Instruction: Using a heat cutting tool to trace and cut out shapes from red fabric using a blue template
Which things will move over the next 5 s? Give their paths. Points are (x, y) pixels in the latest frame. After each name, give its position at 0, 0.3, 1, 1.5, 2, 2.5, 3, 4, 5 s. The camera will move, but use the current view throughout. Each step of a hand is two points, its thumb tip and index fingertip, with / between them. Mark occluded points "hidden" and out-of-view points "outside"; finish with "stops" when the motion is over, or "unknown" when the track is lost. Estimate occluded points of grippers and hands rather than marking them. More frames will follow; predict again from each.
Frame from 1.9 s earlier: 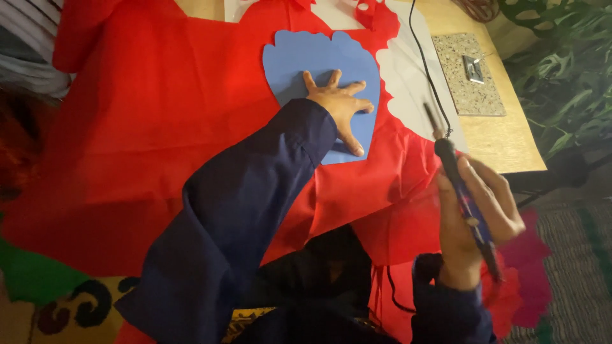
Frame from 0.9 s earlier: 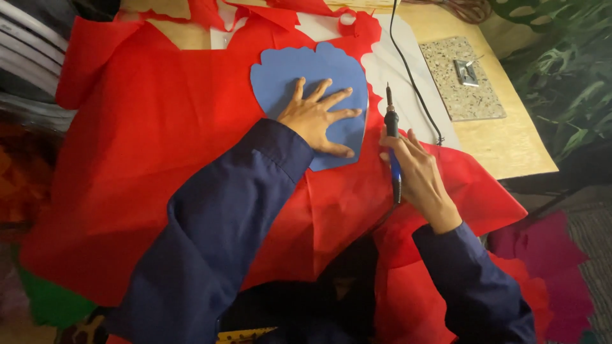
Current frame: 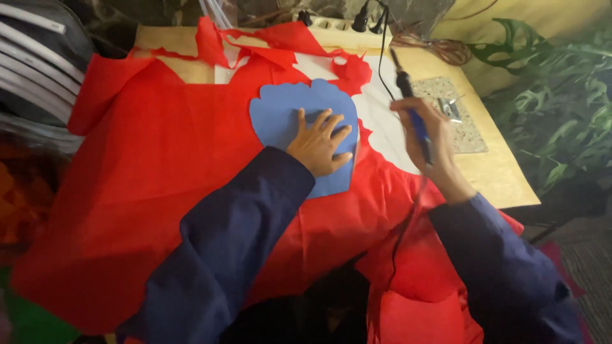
blue and black soldering iron: (413, 110) (353, 85) (413, 66) (406, 95) (398, 89) (397, 87) (401, 95) (401, 114) (415, 116)
left hand: (350, 157)/(349, 130) (351, 155)/(348, 128) (354, 158)/(341, 118) (351, 154)/(342, 122) (352, 152)/(346, 115) (352, 152)/(346, 116) (352, 152)/(347, 117) (353, 151)/(347, 118) (347, 143)/(348, 117)
right hand: (403, 106)/(394, 101) (345, 98)/(347, 86) (407, 65)/(398, 52) (392, 91)/(395, 87) (386, 83)/(385, 87) (384, 82)/(384, 85) (384, 89)/(385, 92) (383, 109)/(387, 108) (391, 116)/(394, 112)

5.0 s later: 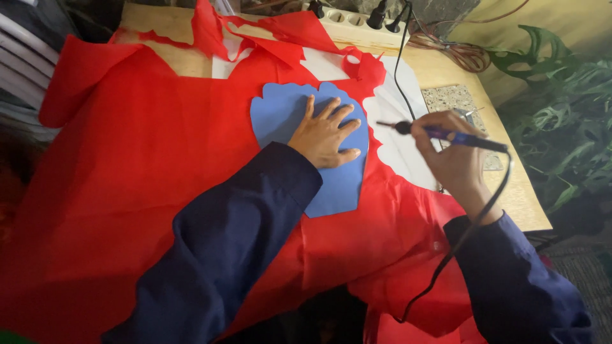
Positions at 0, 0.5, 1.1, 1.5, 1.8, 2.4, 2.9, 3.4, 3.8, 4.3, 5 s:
blue and black soldering iron: (437, 133) (413, 100) (408, 100) (408, 101) (420, 104) (421, 119) (405, 103) (397, 97) (393, 93) (388, 88) (381, 84)
left hand: (356, 153)/(358, 124) (355, 154)/(352, 119) (355, 153)/(351, 120) (355, 153)/(352, 120) (355, 153)/(352, 119) (356, 154)/(353, 120) (356, 153)/(351, 120) (358, 154)/(352, 118) (359, 154)/(353, 119) (359, 154)/(353, 118) (358, 154)/(344, 112)
right hand: (410, 130)/(414, 126) (395, 96)/(397, 96) (390, 95)/(391, 96) (389, 95)/(393, 96) (398, 99)/(403, 102) (403, 113)/(406, 114) (391, 100)/(393, 100) (381, 93)/(385, 94) (376, 87)/(381, 89) (371, 83)/(377, 84) (366, 79)/(370, 81)

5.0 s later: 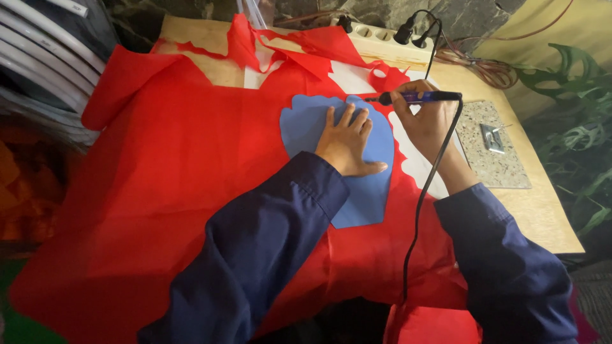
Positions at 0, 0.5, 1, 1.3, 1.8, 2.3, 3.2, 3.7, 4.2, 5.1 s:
blue and black soldering iron: (410, 97) (413, 96) (424, 102) (426, 105) (414, 96) (405, 91) (393, 88) stops
right hand: (395, 92)/(399, 94) (397, 91)/(402, 94) (408, 97)/(412, 98) (410, 100)/(413, 101) (398, 92)/(403, 95) (389, 85)/(395, 88) (377, 84)/(383, 86) (375, 85)/(379, 86) (374, 87)/(378, 87) (373, 81)/(378, 82)

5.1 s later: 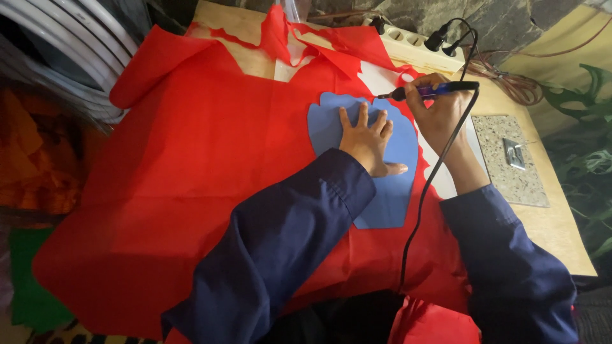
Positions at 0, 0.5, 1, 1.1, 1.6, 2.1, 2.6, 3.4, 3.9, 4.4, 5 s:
blue and black soldering iron: (424, 91) (430, 91) (447, 94) (447, 95) (446, 96) (432, 90) (429, 91) (424, 94) (425, 97) (419, 96) (425, 96)
right hand: (408, 83)/(413, 85) (415, 83)/(419, 85) (433, 90)/(437, 90) (433, 90)/(437, 91) (433, 91)/(435, 93) (419, 84)/(422, 85) (416, 84)/(420, 85) (410, 89)/(415, 90) (409, 92)/(413, 94) (405, 89)/(410, 92) (411, 89)/(412, 95)

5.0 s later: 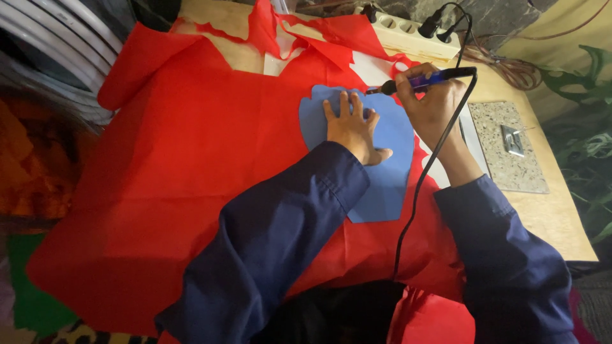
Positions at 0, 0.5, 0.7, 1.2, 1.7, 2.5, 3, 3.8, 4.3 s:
blue and black soldering iron: (416, 82) (415, 83) (414, 81) (407, 78) (401, 74) (407, 75) (421, 80) (402, 74) (390, 72)
right hand: (401, 75)/(403, 82) (402, 76)/(403, 80) (399, 73)/(402, 78) (393, 69)/(396, 75) (384, 69)/(389, 72) (392, 69)/(396, 73) (406, 74)/(408, 78) (384, 71)/(387, 75) (374, 67)/(376, 71)

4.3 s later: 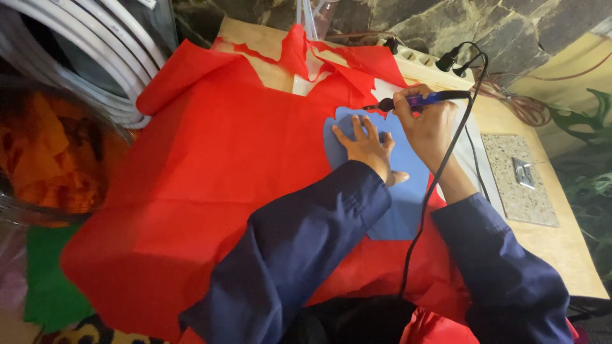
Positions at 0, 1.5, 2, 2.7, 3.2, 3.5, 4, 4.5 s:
blue and black soldering iron: (414, 101) (398, 96) (392, 94) (392, 94) (387, 96) (384, 96) stops
left hand: (401, 172)/(389, 135) (395, 168)/(374, 133) (395, 167)/(374, 133) (395, 168)/(374, 133) (395, 168)/(374, 133) (395, 167)/(373, 132) (395, 167)/(369, 134) (383, 175)/(362, 138)
right hand: (399, 96)/(401, 99) (385, 89)/(386, 94) (379, 90)/(381, 94) (377, 89)/(380, 95) (373, 91)/(378, 95) (370, 91)/(374, 96) stops

